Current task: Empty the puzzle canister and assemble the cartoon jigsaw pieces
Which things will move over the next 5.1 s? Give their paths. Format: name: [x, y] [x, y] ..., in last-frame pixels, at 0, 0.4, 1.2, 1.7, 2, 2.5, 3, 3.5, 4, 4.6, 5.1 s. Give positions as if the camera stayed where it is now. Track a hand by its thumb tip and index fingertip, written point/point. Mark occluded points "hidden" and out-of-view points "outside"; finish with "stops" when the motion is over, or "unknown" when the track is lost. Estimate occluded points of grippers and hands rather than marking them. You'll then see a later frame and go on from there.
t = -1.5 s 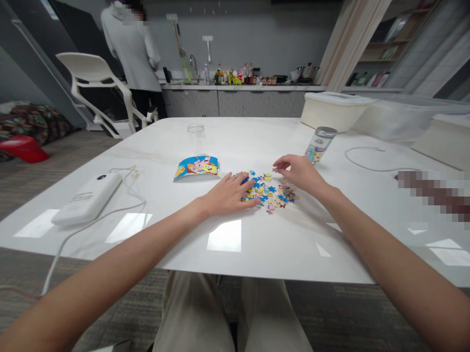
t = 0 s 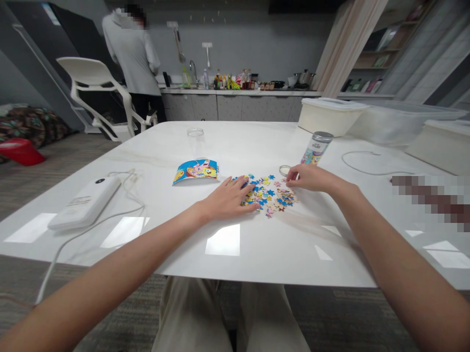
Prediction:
pile of colorful jigsaw pieces: [269, 196] [269, 196] [269, 196] [269, 196] [269, 196] [269, 196] [269, 196] [269, 196] [269, 196] [263, 188] [263, 188]
left hand: [259, 207]/[255, 190] [259, 207]/[255, 191] [259, 207]/[255, 190] [259, 207]/[256, 190] [259, 207]/[255, 190] [259, 207]/[256, 189] [259, 208]/[256, 189] [259, 207]/[256, 189] [263, 222]/[272, 218] [262, 214]/[270, 216] [261, 209]/[268, 209]
right hand: [289, 183]/[289, 185] [284, 182]/[281, 181] [268, 170]/[265, 171] [284, 177]/[281, 179] [270, 171]/[266, 173] [291, 179]/[289, 180] [282, 170]/[279, 172] [284, 177]/[278, 178] [283, 192]/[278, 190] [280, 205]/[278, 202] [280, 207]/[279, 203]

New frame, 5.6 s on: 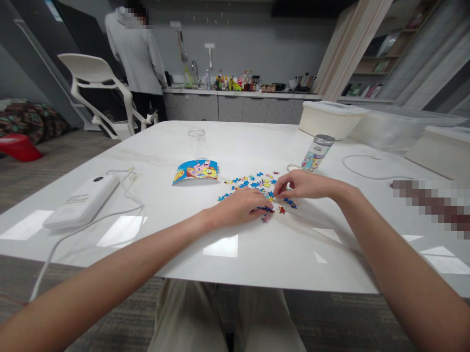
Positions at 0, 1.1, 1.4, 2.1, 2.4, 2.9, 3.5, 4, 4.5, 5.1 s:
left hand: [265, 211]/[272, 213] [264, 211]/[266, 205] [264, 211]/[266, 205] [264, 212]/[266, 205] [264, 212]/[266, 206] [263, 211]/[265, 204] [263, 211]/[265, 205] [262, 211]/[266, 205] [263, 212]/[265, 205] [236, 178]/[236, 179]
right hand: [280, 197]/[277, 200] [285, 195]/[278, 192] [283, 193]/[278, 192] [280, 185]/[276, 186] [281, 202]/[280, 198] [279, 201]/[279, 202] [289, 194]/[287, 193] [296, 191]/[295, 193] [295, 190]/[292, 190] [282, 192]/[282, 191]

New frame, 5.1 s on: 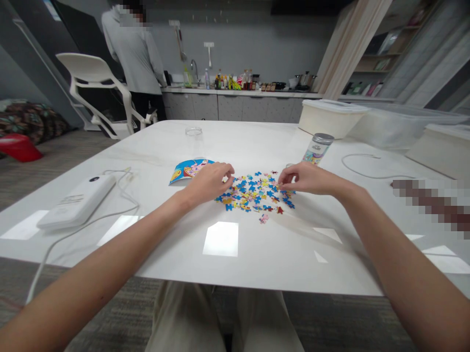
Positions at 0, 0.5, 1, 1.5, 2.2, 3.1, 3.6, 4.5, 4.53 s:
pile of colorful jigsaw pieces: [256, 194] [256, 194] [256, 194] [265, 191] [265, 193] [253, 192] [249, 192] stops
left hand: [234, 178]/[234, 178] [227, 169]/[232, 172] [225, 175]/[230, 176] [249, 207]/[256, 189] [252, 209]/[256, 186] [242, 210]/[240, 199] [233, 199]/[232, 201] stops
right hand: [281, 192]/[280, 191] [258, 180]/[255, 175] [287, 171]/[279, 172] [276, 183]/[267, 180] [269, 196]/[259, 177] [266, 211]/[254, 186] [263, 193]/[253, 191] [261, 198]/[253, 200] [261, 199]/[253, 201]

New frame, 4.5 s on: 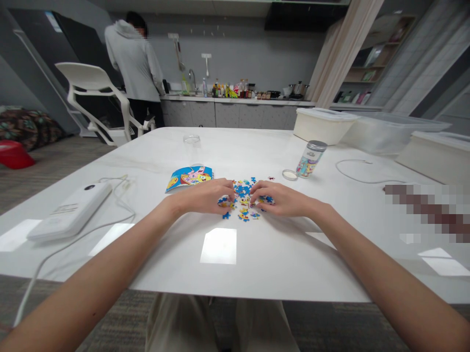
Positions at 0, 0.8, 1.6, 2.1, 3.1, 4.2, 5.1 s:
left hand: [229, 206]/[232, 207] [230, 208]/[232, 211] [231, 209]/[235, 210] [232, 210]/[235, 208] [239, 212]/[238, 212] stops
right hand: [259, 205]/[250, 207] [260, 205]/[259, 213] [252, 201]/[247, 200] [253, 202]/[249, 203] [247, 198]/[250, 196] [248, 198]/[249, 197] [248, 201]/[246, 201]

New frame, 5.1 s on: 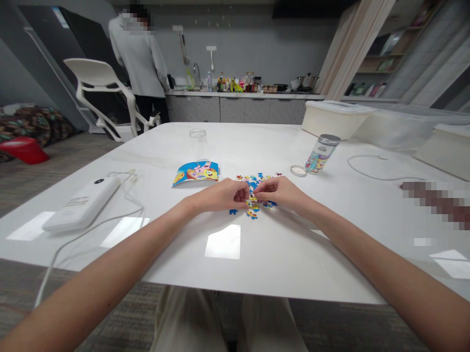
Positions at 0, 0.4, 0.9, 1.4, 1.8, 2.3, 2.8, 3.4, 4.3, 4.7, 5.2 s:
yellow jigsaw piece with dark red markings: [252, 198] [251, 197] [253, 196] [254, 196] [252, 213] [251, 226] [254, 228] [260, 231] [258, 231] [255, 232] [252, 230]
left hand: [248, 207]/[246, 204] [248, 208]/[244, 203] [241, 203]/[239, 201] [237, 207]/[233, 206] [234, 220]/[229, 222] [234, 213]/[226, 216] [248, 227]/[252, 228] [254, 230]/[258, 231] [253, 233]/[258, 229] [250, 229]/[258, 231] [248, 237]/[245, 230]
right hand: [255, 197]/[253, 196] [254, 198]/[253, 197] [254, 196]/[254, 195] [256, 197]/[253, 196] [257, 207]/[252, 209] [257, 210]/[253, 213] [261, 205]/[258, 209] [260, 205]/[257, 207] [261, 203]/[259, 204] stops

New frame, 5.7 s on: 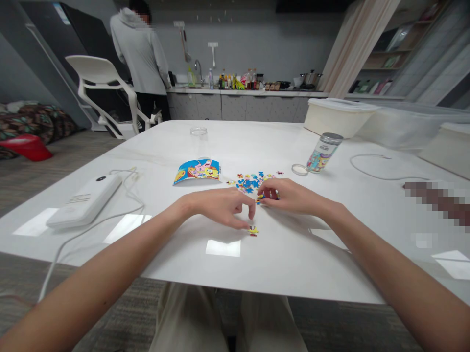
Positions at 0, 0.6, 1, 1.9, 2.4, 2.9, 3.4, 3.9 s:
yellow jigsaw piece with dark red markings: [253, 232] [252, 230] [252, 230] [260, 224] [268, 218] [268, 220] [275, 219] [275, 219]
left hand: [248, 226]/[249, 220] [231, 195]/[229, 192] [231, 194]/[229, 194] [244, 215]/[247, 212] [243, 221]/[246, 217] [245, 223]/[245, 217] [242, 222]/[244, 216] [236, 203]/[238, 203]
right hand: [265, 198]/[261, 197] [285, 180]/[284, 182] [280, 185]/[278, 188] [262, 227]/[261, 224] [272, 221]/[266, 217] [273, 221]/[270, 218] [278, 217]/[276, 216] [295, 170]/[295, 175]

